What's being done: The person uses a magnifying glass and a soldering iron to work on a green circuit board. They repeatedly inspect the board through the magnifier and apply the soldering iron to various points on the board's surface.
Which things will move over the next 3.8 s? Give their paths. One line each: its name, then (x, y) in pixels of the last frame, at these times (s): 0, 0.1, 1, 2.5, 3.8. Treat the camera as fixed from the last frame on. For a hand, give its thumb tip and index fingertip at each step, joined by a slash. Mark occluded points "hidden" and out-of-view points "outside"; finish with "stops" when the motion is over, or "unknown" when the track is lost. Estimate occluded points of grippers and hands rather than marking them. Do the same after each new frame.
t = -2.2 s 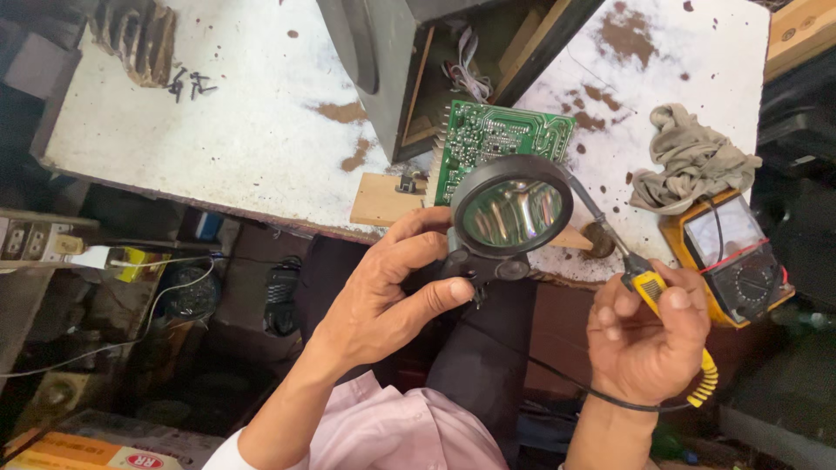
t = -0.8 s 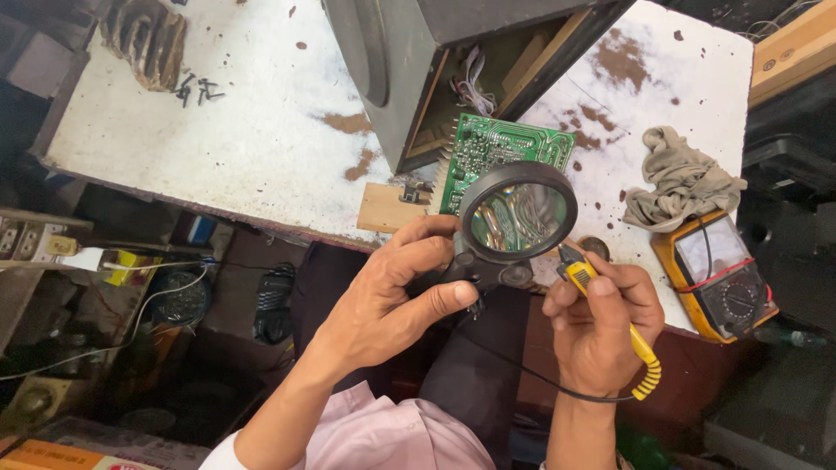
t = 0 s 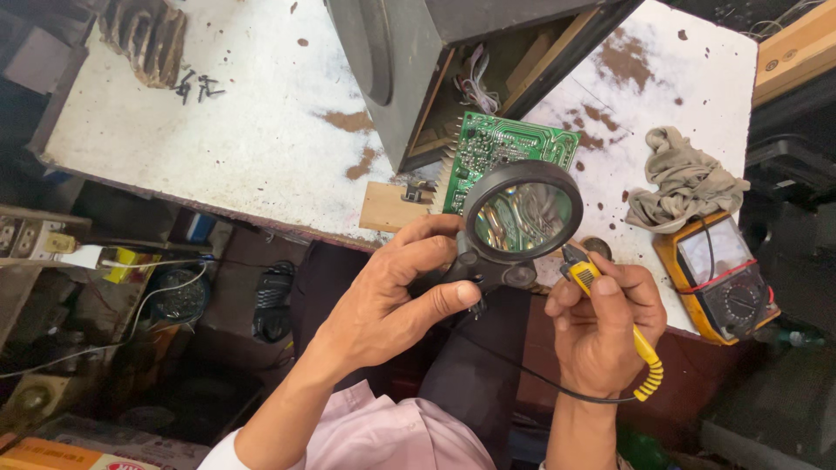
black magnifying glass: (496, 253) (497, 253) (498, 254) (502, 257) (524, 253)
yellow soldering iron: (584, 273) (584, 273) (590, 275) (600, 277) (641, 290)
left hand: (476, 296)/(463, 268) (474, 296)/(462, 268) (476, 297)/(469, 269) (481, 298)/(473, 265) (502, 287)/(480, 269)
right hand: (606, 281)/(598, 265) (606, 282)/(598, 266) (612, 281)/(603, 268) (623, 281)/(610, 268) (673, 302)/(654, 290)

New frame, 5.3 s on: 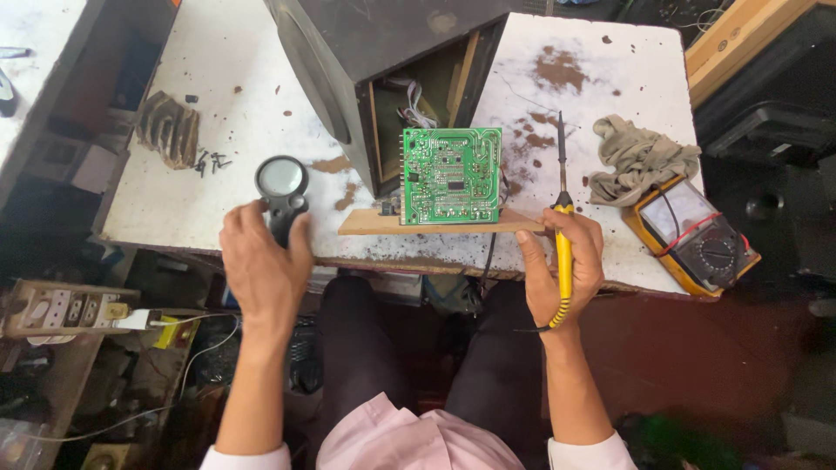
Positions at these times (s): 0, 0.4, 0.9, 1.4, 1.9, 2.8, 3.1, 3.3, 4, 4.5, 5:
yellow soldering iron: (564, 215) (586, 230) (572, 242) (567, 238) (564, 238) (617, 309) (601, 321) (613, 327) (612, 238) (566, 211) (590, 299)
green circuit board on wooden panel: (451, 179) (451, 183) (451, 191) (450, 191) (451, 189) (446, 183) (445, 182) (447, 176) (458, 167) (467, 164) (461, 158)
left hand: (304, 216)/(269, 204) (381, 241)/(370, 224) (378, 240)/(369, 233) (378, 238)/(369, 233) (378, 239)/(369, 232) (380, 234)/(378, 229) (388, 230)/(386, 230) (389, 228)/(402, 219) (408, 219)/(430, 175) (444, 212)/(478, 108) (470, 213)/(472, 107)
right hand: (521, 233)/(547, 214) (579, 250)/(573, 229) (595, 251)/(583, 238) (590, 244)/(579, 233) (589, 242)/(571, 236) (638, 312)/(617, 302) (620, 322)/(605, 310) (632, 326)/(613, 319) (603, 259)/(596, 248) (530, 228)/(549, 210) (604, 309)/(600, 291)

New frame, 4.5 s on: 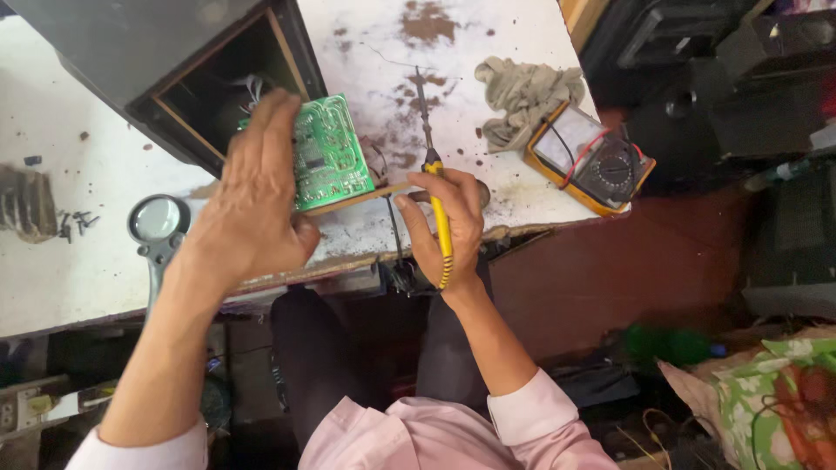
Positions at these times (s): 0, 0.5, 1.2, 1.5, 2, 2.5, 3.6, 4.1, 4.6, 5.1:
yellow soldering iron: (434, 176) (480, 259) (464, 264) (484, 271) (457, 272) (439, 298) (529, 249) (519, 235) (508, 220) (444, 179)
left hand: (299, 215)/(285, 97) (337, 206)/(300, 95) (341, 201)/(295, 98) (341, 202)/(293, 96) (340, 200)/(290, 101) (344, 203)/(285, 98) (339, 207)/(289, 96) (332, 173)/(296, 102) (327, 186)/(303, 114) (323, 146)/(320, 123)
right hand: (405, 203)/(416, 180) (494, 264)/(488, 248) (478, 285)/(479, 264) (498, 275)/(495, 262) (463, 288)/(472, 270) (444, 306)/(437, 300) (540, 248)/(538, 238) (528, 238)/(527, 227) (534, 227)/(521, 209) (467, 176)/(452, 176)

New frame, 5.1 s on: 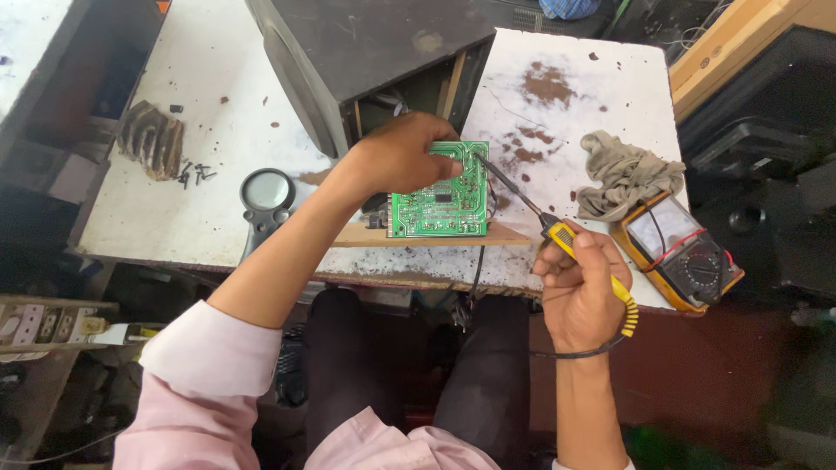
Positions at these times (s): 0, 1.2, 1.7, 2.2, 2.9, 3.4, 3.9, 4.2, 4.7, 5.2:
yellow soldering iron: (560, 234) (553, 247) (557, 249) (560, 250) (550, 247) (547, 249) (545, 249) (584, 251) (587, 266) (538, 237)
right hand: (587, 238)/(568, 233) (577, 252)/(560, 250) (581, 253)/(564, 248) (587, 255)/(569, 248) (575, 250)/(558, 246) (571, 251)/(556, 250) (569, 253)/(556, 252) (611, 256)/(598, 252) (616, 274)/(599, 258) (497, 259)/(525, 238)

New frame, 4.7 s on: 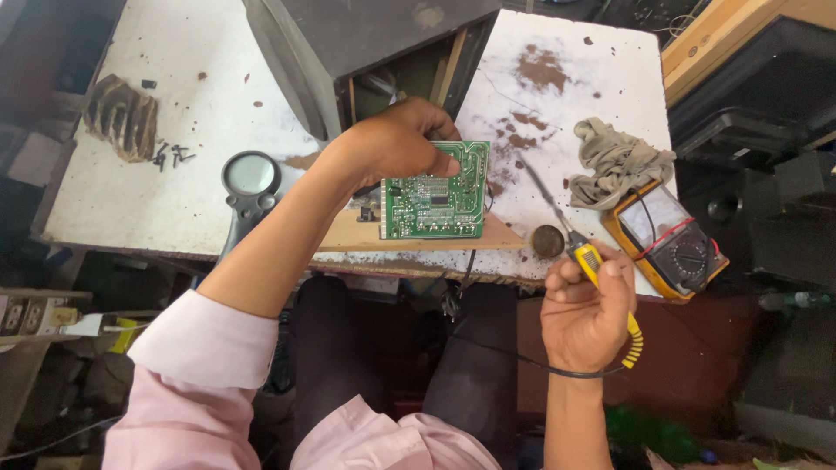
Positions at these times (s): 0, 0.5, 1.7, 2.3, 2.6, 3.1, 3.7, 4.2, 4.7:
black magnifying glass: (247, 205) (247, 205) (247, 205) (247, 205) (247, 205) (247, 205) (247, 205) (247, 207) (249, 229)
yellow soldering iron: (585, 256) (537, 227) (556, 255) (535, 282) (500, 284) (492, 275) (493, 240) (483, 226) (496, 231)
left hand: (456, 172)/(460, 151) (459, 168)/(460, 141) (355, 252)/(338, 239) (352, 254)/(338, 241) (353, 254)/(338, 242) (354, 259)/(337, 244) (351, 245)/(334, 226) (251, 221)/(222, 208) (265, 253)/(256, 232)
right hand: (615, 264)/(597, 248) (495, 248)/(524, 228) (573, 293)/(572, 247) (553, 302)/(549, 276) (520, 295)/(516, 273) (511, 279)/(507, 264) (466, 270)/(483, 244) (488, 254)/(507, 214) (504, 252)/(517, 223)

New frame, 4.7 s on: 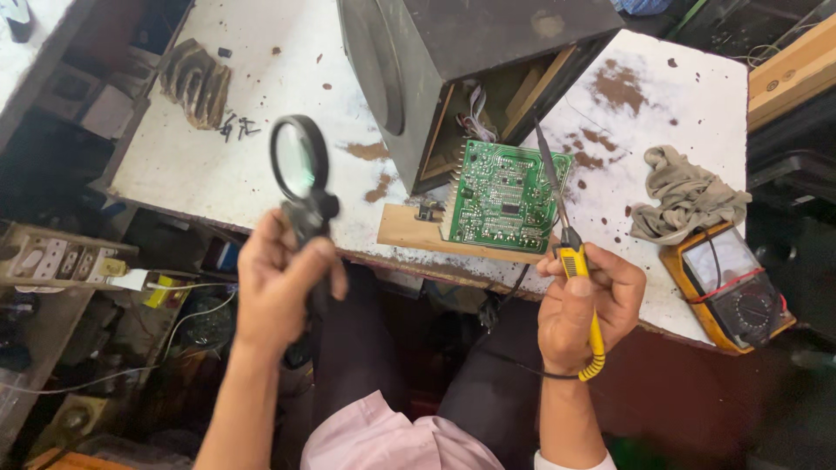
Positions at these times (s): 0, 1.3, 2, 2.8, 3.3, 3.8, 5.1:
black magnifying glass: (308, 213) (470, 254) stops
left hand: (333, 244)/(324, 220) (475, 289)/(452, 248) (475, 294)/(452, 253) stops
right hand: (581, 282)/(598, 254) (600, 274)/(591, 273) (588, 265)/(579, 258) (591, 264)/(582, 259) (587, 262)/(579, 257) (594, 266)/(585, 260) (598, 271)/(592, 261)

